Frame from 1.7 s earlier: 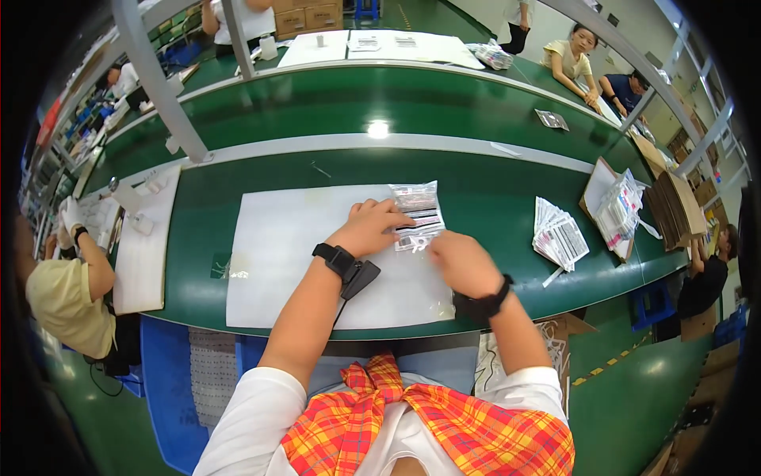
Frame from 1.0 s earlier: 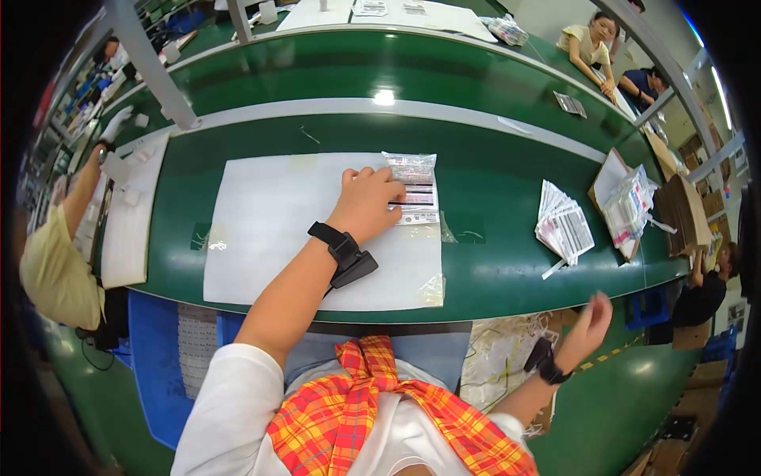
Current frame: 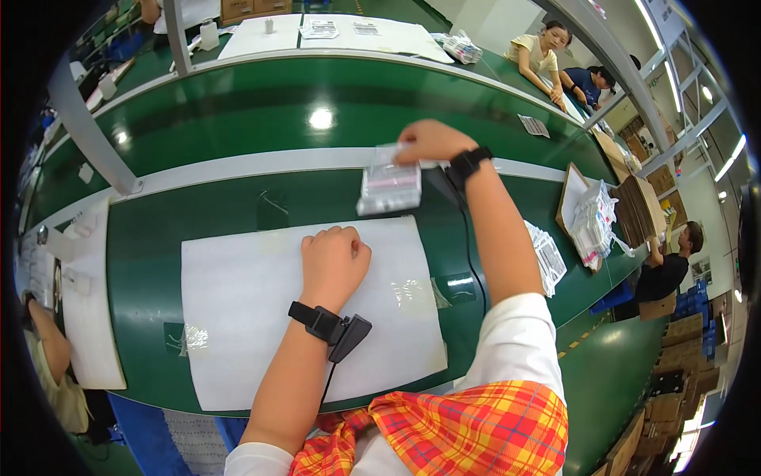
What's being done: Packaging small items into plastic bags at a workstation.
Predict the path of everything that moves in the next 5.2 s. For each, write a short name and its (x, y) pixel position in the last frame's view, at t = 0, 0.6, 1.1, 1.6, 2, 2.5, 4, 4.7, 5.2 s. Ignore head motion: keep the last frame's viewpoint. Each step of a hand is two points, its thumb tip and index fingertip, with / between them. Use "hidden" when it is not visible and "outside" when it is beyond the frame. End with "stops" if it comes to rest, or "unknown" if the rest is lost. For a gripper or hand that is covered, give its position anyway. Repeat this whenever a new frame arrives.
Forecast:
printed plastic bag with charger: (390, 184) (478, 128) stops
printed plastic packaging bag: hidden hidden (539, 254) (377, 250) (372, 258) (374, 258) (369, 257) stops
left hand: (357, 248)/(353, 254) (352, 244)/(351, 248) (360, 249)/(358, 245) (353, 240)/(363, 231) (357, 254)/(368, 241) (365, 287)/(373, 247) unknown
right hand: (395, 163)/(403, 149) (539, 248)/(544, 237) (543, 256)/(547, 253) (385, 274)/(379, 271) (385, 289)/(374, 282) (412, 308)/(399, 307) (395, 309)/(395, 306) stops

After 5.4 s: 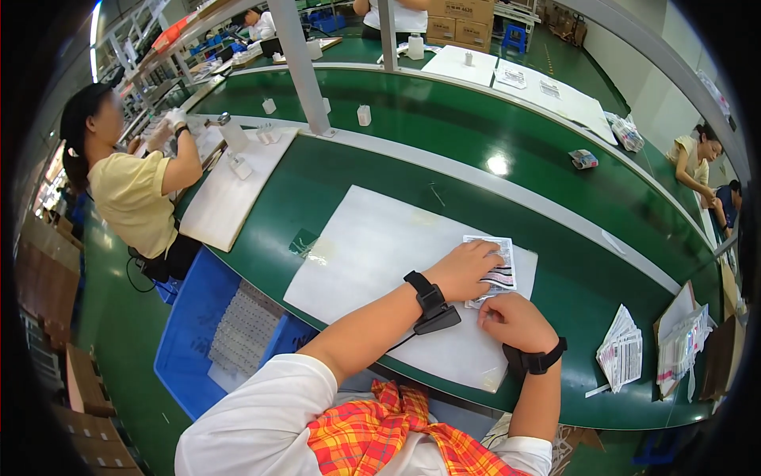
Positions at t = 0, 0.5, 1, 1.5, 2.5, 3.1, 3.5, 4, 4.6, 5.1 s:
printed plastic packaging bag: (491, 268) (492, 268) (492, 267) (493, 268) (501, 279) (529, 274) (510, 274) (484, 267) (481, 264) (484, 260)
white USB charger: (364, 115) (364, 115) (364, 115) (364, 115) (364, 115) (409, 124) (441, 105) (514, 263) (505, 261) (486, 290)
left hand: (482, 284)/(501, 261) (484, 284)/(501, 262) (484, 285)/(501, 263) (484, 285)/(502, 263) (488, 288)/(504, 268) (511, 292)/(518, 275) (495, 276)/(510, 255) (475, 272)/(491, 255) (479, 277)/(501, 257) (483, 265)/(498, 249)
right hand: (486, 323)/(486, 320) (486, 322)/(488, 320) (486, 322)/(487, 321) (487, 323)/(488, 321) (458, 130)/(456, 119) (408, 138)/(414, 122) (467, 108)/(467, 102) (507, 282)/(520, 251) (489, 278)/(505, 249) (494, 313)/(507, 279)

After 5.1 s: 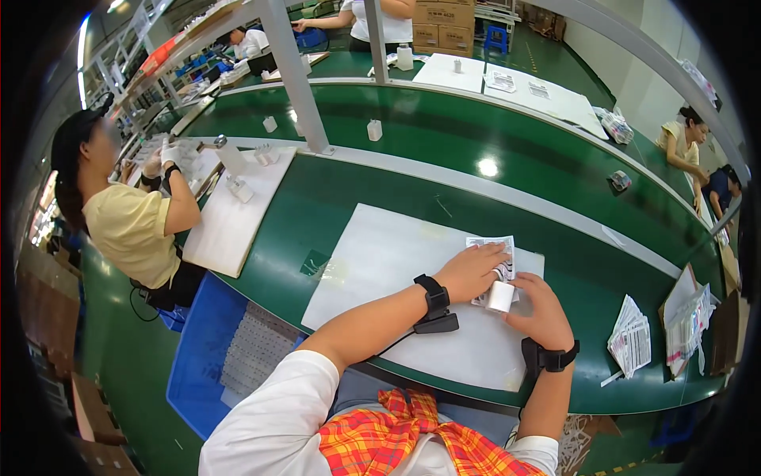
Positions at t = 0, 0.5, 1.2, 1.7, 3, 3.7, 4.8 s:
printed plastic packaging bag: (492, 267) (495, 268) (510, 271) (513, 260) (512, 278) (510, 277) (506, 288)
white USB charger: (501, 296) (505, 287) (509, 281) (491, 285) hidden hidden hidden
left hand: (492, 271)/(505, 255) (498, 288)/(509, 265) (492, 274)/(509, 251) (498, 254)/(497, 251) (481, 294)/(496, 289) (485, 294)/(499, 290) (484, 295)/(483, 284)
right hand: (508, 317)/(517, 283) (513, 297)/(524, 288) (521, 293)/(527, 289) (516, 277)/(514, 281) (489, 310)/(489, 311) (494, 312)/(492, 310) (537, 301)/(549, 265)

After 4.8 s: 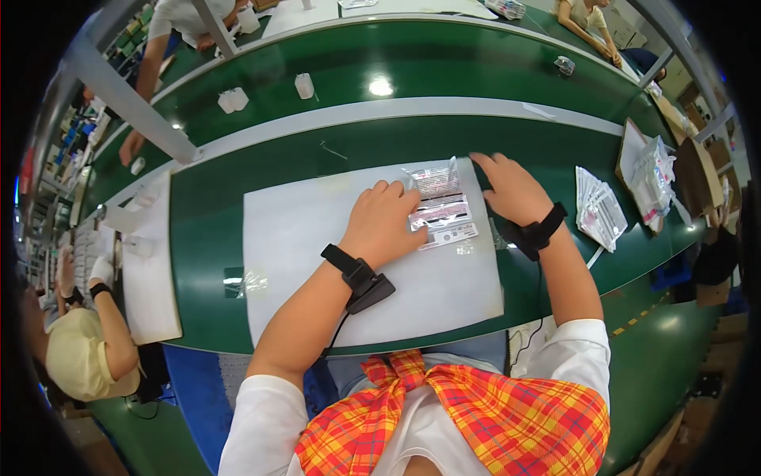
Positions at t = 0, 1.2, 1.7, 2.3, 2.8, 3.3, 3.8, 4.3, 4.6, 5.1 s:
printed plastic packaging bag: (440, 203) (452, 64) stops
printed plastic packaging bag: hidden (594, 204) (425, 195) (431, 200) (434, 203) (403, 189) (400, 194) (399, 186) (398, 190) (430, 190)
white USB charger: (304, 86) (304, 86) (304, 86) (304, 86) (396, 96) (418, 261) (434, 229) hidden hidden hidden
left hand: (418, 225)/(411, 214) (403, 198)/(403, 196) (417, 193)/(416, 169) (424, 217)/(431, 196) (440, 219)/(447, 190) (420, 203)/(418, 173) (432, 226)/(421, 180) (408, 208)/(395, 175) (406, 204)/(401, 175) (409, 190)/(408, 163)
right hand: (479, 205)/(477, 162) (600, 213)/(603, 209) (427, 224)/(417, 211) (358, 92)/(351, 75) (427, 95)/(429, 81) (452, 248)/(438, 211) (428, 221)/(432, 201) (426, 212)/(428, 204) (433, 215)/(433, 204) (454, 212)/(447, 196)

